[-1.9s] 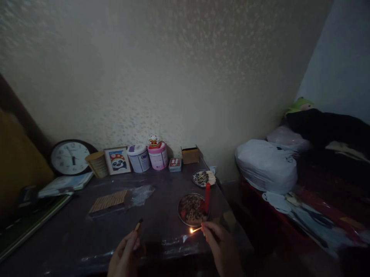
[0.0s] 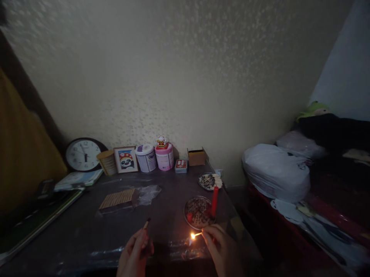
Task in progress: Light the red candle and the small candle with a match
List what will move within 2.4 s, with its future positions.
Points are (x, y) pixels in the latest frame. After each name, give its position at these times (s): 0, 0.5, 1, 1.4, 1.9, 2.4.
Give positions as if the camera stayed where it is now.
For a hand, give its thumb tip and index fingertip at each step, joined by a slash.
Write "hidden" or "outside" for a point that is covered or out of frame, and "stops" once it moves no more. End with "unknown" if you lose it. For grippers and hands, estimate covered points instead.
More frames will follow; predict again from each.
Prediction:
wooden matchstick: (197, 235) (197, 235) (199, 223) (200, 219) (197, 222) (196, 212)
right hand: (204, 231)/(200, 233) (204, 232)/(200, 237) (206, 221)/(203, 223) (208, 218)/(203, 216) (202, 222)/(196, 220) (203, 211)/(201, 213)

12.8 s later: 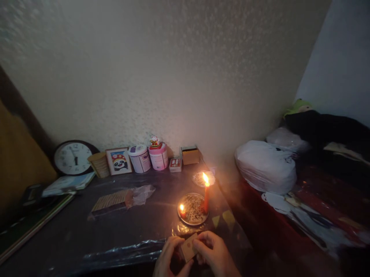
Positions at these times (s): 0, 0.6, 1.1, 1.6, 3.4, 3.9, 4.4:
brown cardboard matchbox: (190, 247) (190, 245) (191, 245) (188, 247) (186, 264) (197, 266) (199, 266)
right hand: (192, 239)/(195, 245) (194, 236)/(196, 246) (198, 233)/(199, 244) (196, 235)/(197, 247) (192, 259)/(188, 266) (202, 227)/(203, 240) (204, 226)/(202, 243)

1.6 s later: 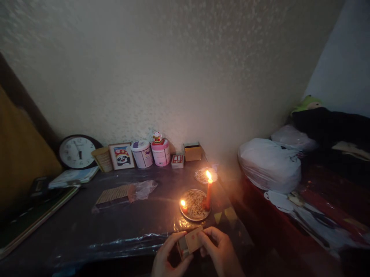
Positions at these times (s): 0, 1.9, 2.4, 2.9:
brown cardboard matchbox: (190, 242) (188, 259) (199, 261) (201, 261)
right hand: (198, 231)/(199, 243) (194, 254)/(190, 261) (204, 223)/(206, 236) (206, 223)/(204, 239)

